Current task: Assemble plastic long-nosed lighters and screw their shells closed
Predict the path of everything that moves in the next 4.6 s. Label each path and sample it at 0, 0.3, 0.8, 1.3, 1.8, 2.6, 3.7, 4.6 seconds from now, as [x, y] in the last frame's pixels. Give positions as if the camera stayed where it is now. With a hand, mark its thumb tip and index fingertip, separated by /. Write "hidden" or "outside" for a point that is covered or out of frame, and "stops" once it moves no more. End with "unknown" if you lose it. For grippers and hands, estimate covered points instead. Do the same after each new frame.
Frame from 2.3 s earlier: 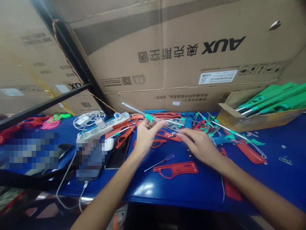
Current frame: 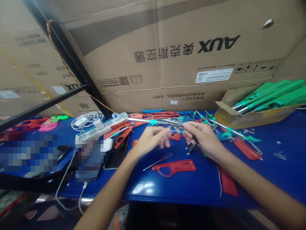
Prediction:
metal lighter nozzle with green collar and wired mechanism: [153, 122] [158, 125] [158, 130] [159, 134] [159, 133] [160, 135] [162, 142] [162, 141]
left hand: [171, 129]/[170, 141] [173, 134]/[171, 131] [170, 133]/[175, 133] [170, 134]/[173, 134] [169, 133]/[172, 131] [168, 126]/[168, 141] [173, 135]/[175, 144] [171, 131]/[169, 137]
right hand: [183, 124]/[186, 134] [180, 125]/[184, 135] [178, 128]/[184, 139] [179, 129]/[179, 133] [179, 133]/[178, 131] [181, 131]/[181, 132] [182, 131]/[183, 134] [181, 133]/[180, 131]

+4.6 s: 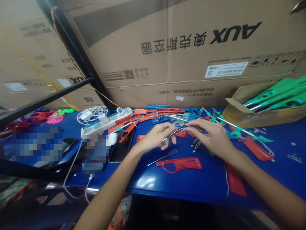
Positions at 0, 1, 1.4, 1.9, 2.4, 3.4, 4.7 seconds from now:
metal lighter nozzle with green collar and wired mechanism: [167, 137] [169, 137] [169, 134] [169, 131] [169, 129] [171, 134] [173, 131]
left hand: [177, 127]/[175, 133] [174, 125]/[171, 131] [172, 124]/[174, 125] [170, 123]/[173, 119] [173, 119]/[171, 123] [180, 127]/[176, 134] [183, 132]/[181, 144]

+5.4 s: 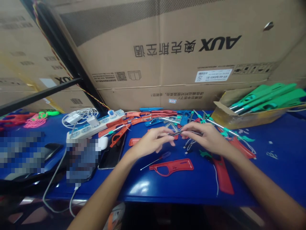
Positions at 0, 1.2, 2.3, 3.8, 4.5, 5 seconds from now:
left hand: [175, 137]/[175, 135] [172, 133]/[172, 139] [173, 133]/[173, 133] [173, 132]/[171, 134] [173, 133]/[169, 133] [172, 136]/[170, 130]
right hand: [183, 133]/[181, 133] [180, 130]/[182, 132] [180, 128]/[182, 131] [180, 134]/[182, 132] [181, 129]/[178, 129] [181, 126]/[182, 134]

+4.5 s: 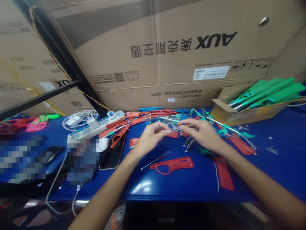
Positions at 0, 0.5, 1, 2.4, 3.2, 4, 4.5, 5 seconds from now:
metal lighter nozzle with green collar and wired mechanism: [168, 131] [167, 131] [159, 130] [163, 132] [163, 132] [164, 136] [160, 133] [160, 132]
left hand: [172, 131]/[169, 132] [171, 135]/[169, 129] [164, 134]/[163, 131] [170, 134]/[173, 130] [172, 132]/[174, 129] [170, 131]/[177, 126] [162, 126]/[166, 126] [163, 126]/[164, 125]
right hand: [180, 127]/[177, 128] [180, 125]/[181, 133] [188, 118]/[186, 124] [177, 133]/[178, 132] [178, 131]/[176, 131] [180, 127]/[179, 121] stops

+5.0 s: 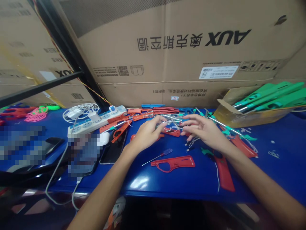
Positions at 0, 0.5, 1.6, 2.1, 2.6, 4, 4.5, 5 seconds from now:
metal lighter nozzle with green collar and wired mechanism: [163, 130] [157, 131] [149, 165] [151, 166] [151, 166] [150, 165] [152, 166] [153, 165]
left hand: [166, 124]/[167, 123] [163, 131]/[164, 129] [157, 166]/[160, 160] [159, 169]/[160, 165] [157, 167]/[159, 164] [160, 167]/[159, 163] [158, 164]/[158, 166] [167, 162]/[163, 163]
right hand: [183, 127]/[181, 119] [183, 136]/[180, 133] [179, 168]/[174, 166] [178, 169]/[175, 169] [179, 170]/[175, 170] [177, 172]/[173, 169] [177, 170]/[171, 165] [176, 170]/[171, 165]

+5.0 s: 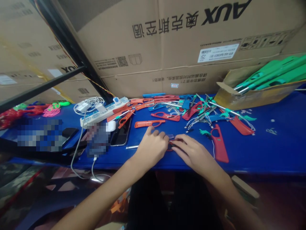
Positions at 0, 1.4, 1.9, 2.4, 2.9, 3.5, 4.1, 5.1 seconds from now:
green plastic trigger: [205, 132] [205, 132] [205, 132] [205, 132] [205, 132] [205, 132] [205, 132] [172, 139]
left hand: [167, 142]/[164, 143] [164, 145]/[165, 142] [166, 143]/[168, 143] [166, 143]/[168, 142] [166, 143]/[167, 144] [169, 146]/[166, 145] [159, 142]/[161, 138] [158, 144]/[162, 138]
right hand: [175, 147]/[171, 144] [175, 146]/[171, 143] [175, 146]/[171, 144] [175, 146]/[170, 144] [175, 147]/[170, 144] [175, 146]/[171, 145] [178, 146]/[172, 145] [174, 142]/[170, 134]

